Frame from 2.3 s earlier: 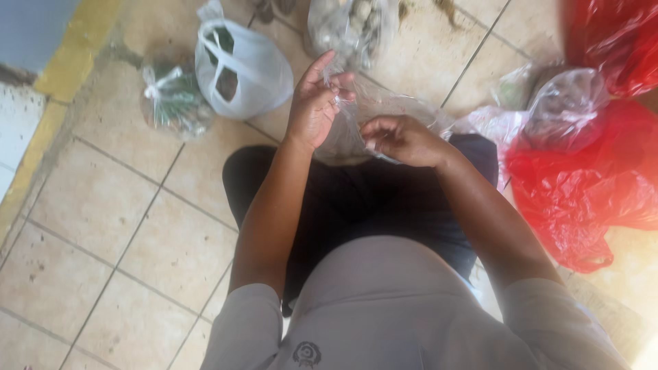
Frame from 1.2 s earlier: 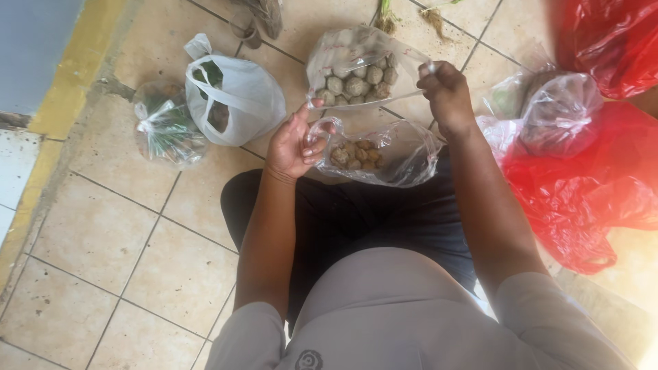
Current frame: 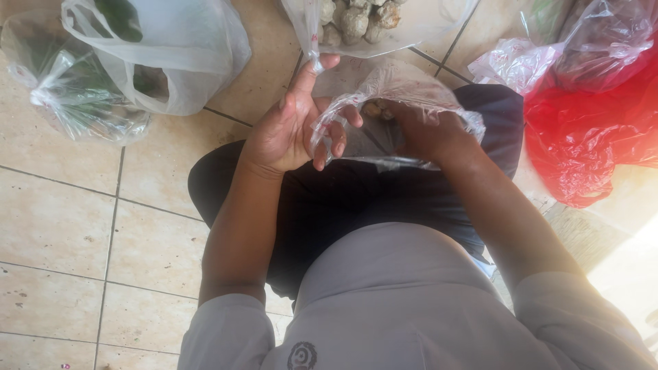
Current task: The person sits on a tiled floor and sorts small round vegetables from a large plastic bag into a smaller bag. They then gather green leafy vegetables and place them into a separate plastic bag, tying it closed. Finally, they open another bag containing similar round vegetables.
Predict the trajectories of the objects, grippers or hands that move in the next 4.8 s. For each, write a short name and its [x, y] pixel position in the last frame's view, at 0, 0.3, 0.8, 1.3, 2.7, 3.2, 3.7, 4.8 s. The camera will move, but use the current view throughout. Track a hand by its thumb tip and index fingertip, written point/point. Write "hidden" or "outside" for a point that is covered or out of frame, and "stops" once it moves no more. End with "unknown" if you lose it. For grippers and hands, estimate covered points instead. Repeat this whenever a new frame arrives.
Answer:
small clear plastic bag: [391, 113] [384, 120] [379, 114] [384, 117] [384, 114] [390, 117] [389, 121] [387, 129]
large clear bag of round vegetables with red print: [365, 23] [380, 27] [368, 32] [369, 38] [367, 44] [371, 43] [366, 54] outside
left hand: [281, 100]/[335, 54] [290, 100]/[341, 52] [281, 99]/[333, 48] [282, 97]/[336, 46] [297, 98]/[349, 53] [309, 105]/[358, 58] [308, 99]/[352, 59] [278, 73]/[337, 42]
right hand: [397, 147]/[382, 98] [363, 125]/[352, 115] [364, 112]/[360, 92] [360, 97]/[355, 80] [374, 111]/[365, 94] [368, 108]/[361, 95] [369, 157]/[356, 153] [378, 1]/outside

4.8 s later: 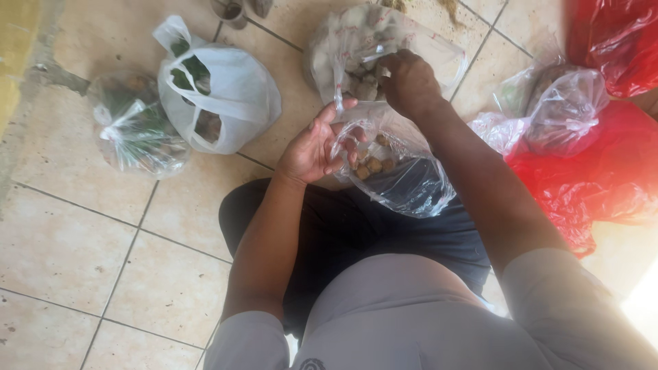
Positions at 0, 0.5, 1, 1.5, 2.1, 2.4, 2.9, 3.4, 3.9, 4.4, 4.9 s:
small clear plastic bag: [393, 162] [387, 160] [387, 162] [388, 164] [384, 166] [393, 173] [386, 154] [389, 153] [393, 153] [388, 145] [391, 154]
large clear bag of round vegetables with red print: [378, 53] [367, 51] [371, 52] [382, 85] [383, 76] [381, 71] [379, 37] [379, 51] [380, 46] [373, 28] [381, 50]
small round pale vegetable: hidden hidden hidden hidden hidden hidden hidden [397, 139] [382, 142] [382, 142] hidden
left hand: [312, 118]/[353, 100] [304, 119]/[349, 98] [310, 116]/[355, 99] [309, 117]/[347, 94] [352, 145]/[332, 108] [351, 131]/[345, 106] [334, 127]/[343, 84] [319, 110]/[348, 78] [315, 113]/[348, 82] [310, 106]/[348, 78] [316, 105]/[351, 74]
right hand: [380, 75]/[383, 70] [365, 80]/[386, 73] [369, 79]/[383, 78] [387, 180]/[377, 171] [388, 171]/[385, 171] [401, 132]/[399, 127] [350, 56]/[367, 44] [411, 137]/[398, 119] [397, 92]/[396, 84] [383, 26]/[391, 10] [397, 157]/[387, 140]

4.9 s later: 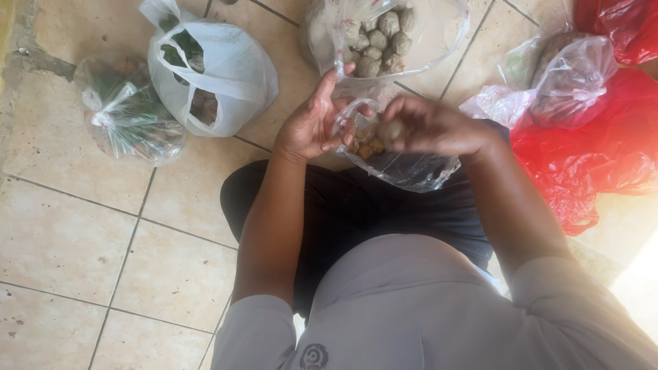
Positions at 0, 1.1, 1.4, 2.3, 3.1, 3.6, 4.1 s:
large clear bag of round vegetables with red print: [380, 36] [385, 21] [381, 30] [385, 27] [389, 36] [393, 22] [382, 38]
small round pale vegetable: hidden hidden [386, 47] [382, 159] stops
left hand: [314, 98]/[349, 62] [309, 104]/[355, 75] [302, 104]/[350, 73] [302, 100]/[358, 98] [303, 102]/[353, 91] [302, 103]/[357, 91] [304, 99]/[358, 78]
right hand: [399, 148]/[388, 131] [356, 56]/[360, 42] [378, 65]/[377, 32] [368, 77]/[367, 48] [374, 169]/[372, 135] [348, 68]/[347, 49] [383, 64]/[383, 42]

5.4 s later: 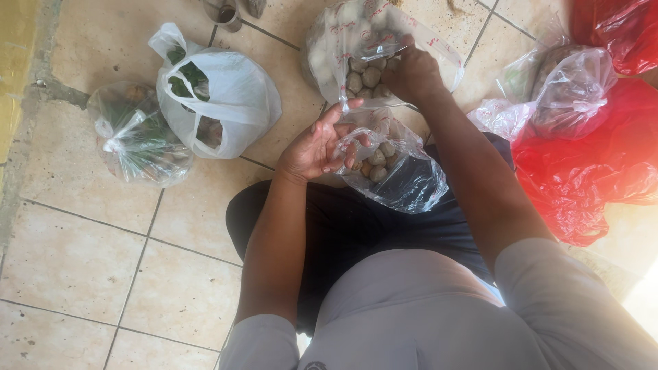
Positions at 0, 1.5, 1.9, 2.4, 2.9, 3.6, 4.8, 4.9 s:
small clear plastic bag: [391, 164] [389, 165] [382, 165] [386, 166] [375, 165] [388, 169] [386, 172] [380, 174]
large clear bag of round vegetables with red print: [378, 51] [378, 54] [378, 61] [377, 57] [364, 89] [374, 80] [371, 70] [373, 69]
small round pale vegetable: hidden hidden hidden hidden hidden hidden [404, 155] [383, 184]
left hand: [313, 122]/[359, 101] [310, 124]/[357, 102] [310, 125]/[354, 100] [308, 127]/[355, 101] [298, 125]/[347, 97] [307, 126]/[355, 112] [305, 132]/[353, 103] [305, 133]/[351, 101]
right hand: [388, 68]/[399, 53] [393, 78]/[392, 53] [377, 189]/[370, 168] [395, 68]/[390, 52] unknown

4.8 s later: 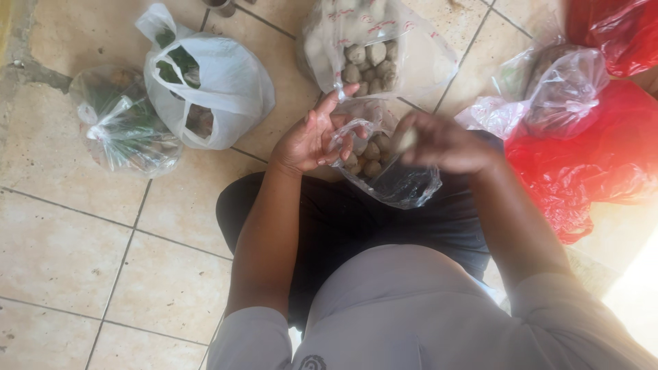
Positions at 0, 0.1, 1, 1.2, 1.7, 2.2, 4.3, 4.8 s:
small clear plastic bag: [386, 156] [379, 158] [388, 154] [389, 154] [389, 157] [390, 161] [381, 140] [379, 142]
large clear bag of round vegetables with red print: [374, 49] [377, 48] [369, 33] [372, 30] [378, 37] [381, 42] [375, 50] [369, 50]
small round pale vegetable: [404, 140] [380, 170] hidden hidden hidden hidden hidden hidden
left hand: [305, 112]/[353, 85] [304, 113]/[351, 83] [296, 111]/[350, 82] [296, 110]/[351, 82] [298, 111]/[351, 81] [300, 114]/[352, 82] [283, 94]/[339, 66] [294, 100]/[347, 74]
right hand: [405, 157]/[401, 135] [387, 186]/[384, 163] [369, 53]/[373, 48] [365, 51]/[368, 44] [392, 133]/[389, 109] [390, 75]/[388, 63] [374, 39]/[374, 38] unknown

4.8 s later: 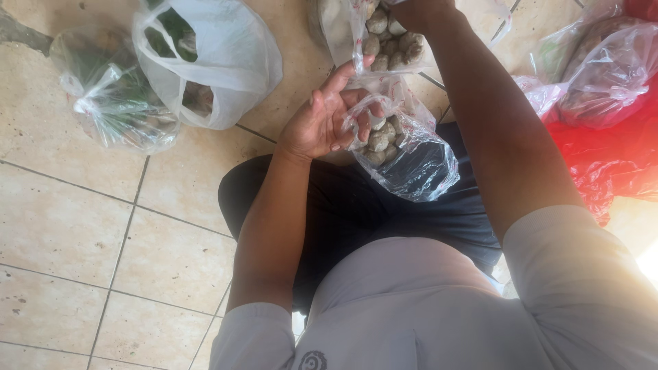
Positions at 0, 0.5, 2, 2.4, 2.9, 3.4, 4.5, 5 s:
large clear bag of round vegetables with red print: [399, 33] [392, 26] [398, 20] [405, 13] [404, 24] [399, 10] [402, 18] [386, 0]

